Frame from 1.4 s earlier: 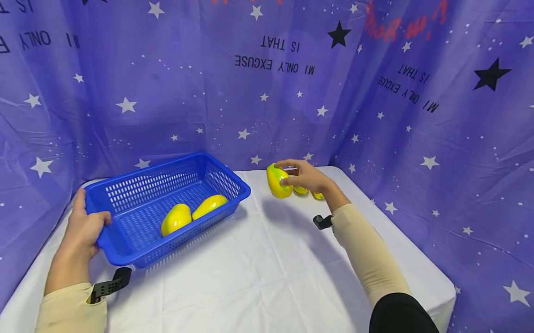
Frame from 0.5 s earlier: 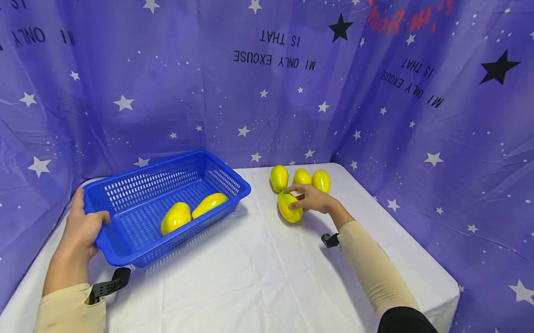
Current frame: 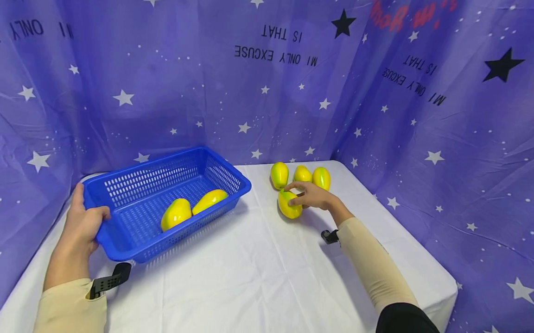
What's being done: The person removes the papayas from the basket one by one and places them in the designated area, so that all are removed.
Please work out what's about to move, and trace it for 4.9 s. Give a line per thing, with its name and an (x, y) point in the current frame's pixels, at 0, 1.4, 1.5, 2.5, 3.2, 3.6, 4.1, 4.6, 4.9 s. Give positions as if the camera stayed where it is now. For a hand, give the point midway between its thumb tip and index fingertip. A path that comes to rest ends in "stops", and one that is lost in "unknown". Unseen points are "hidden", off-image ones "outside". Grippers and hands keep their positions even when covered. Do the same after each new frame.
yellow-green papaya: (290, 204) (281, 208) stops
yellow-green papaya: (176, 215) (176, 215) (176, 215) (176, 215) (176, 215) (176, 215) (176, 215) (171, 217) (161, 209)
left hand: (90, 200) (90, 199) (90, 200) (85, 200) (78, 199) stops
right hand: (286, 198) (283, 196) (283, 196) (222, 160) (148, 159) (143, 190) (159, 202) (156, 206) (156, 201)

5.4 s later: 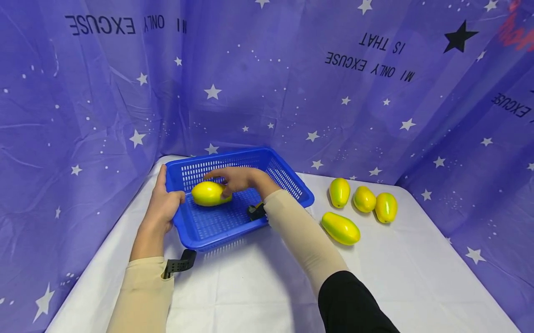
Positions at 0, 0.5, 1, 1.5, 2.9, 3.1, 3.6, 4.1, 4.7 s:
yellow-green papaya: (210, 193) (207, 194) (197, 202) (198, 201) (231, 165) (243, 165) (276, 164) (318, 169) (361, 190)
right hand: (211, 189) (206, 180) (188, 193) (186, 194) (226, 156) (239, 157) (275, 156) (319, 161) (361, 184)

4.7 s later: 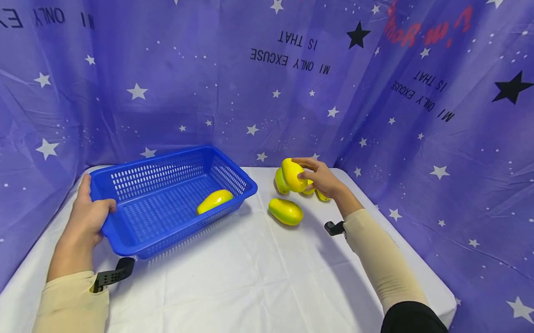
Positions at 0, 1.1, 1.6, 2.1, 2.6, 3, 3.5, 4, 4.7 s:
yellow-green papaya: (295, 175) (315, 208) (314, 207) (306, 206) stops
right hand: (295, 169) (313, 203) (312, 202) (311, 195) (298, 176) (266, 155) (226, 141) (185, 148) (203, 201)

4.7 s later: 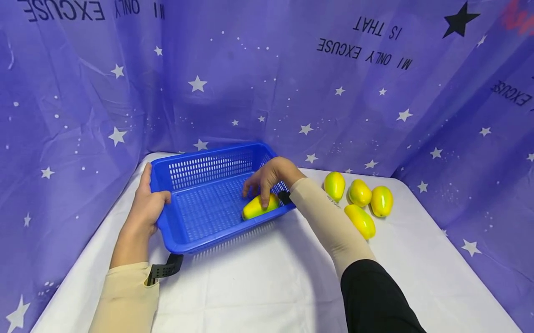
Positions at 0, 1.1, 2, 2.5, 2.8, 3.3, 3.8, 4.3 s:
yellow-green papaya: (260, 206) (239, 185) (225, 183) (229, 165) (242, 146) (294, 147) (372, 164) (405, 216)
right hand: (251, 202) (232, 181) (218, 180) (225, 161) (242, 140) (296, 141) (376, 163) (410, 210)

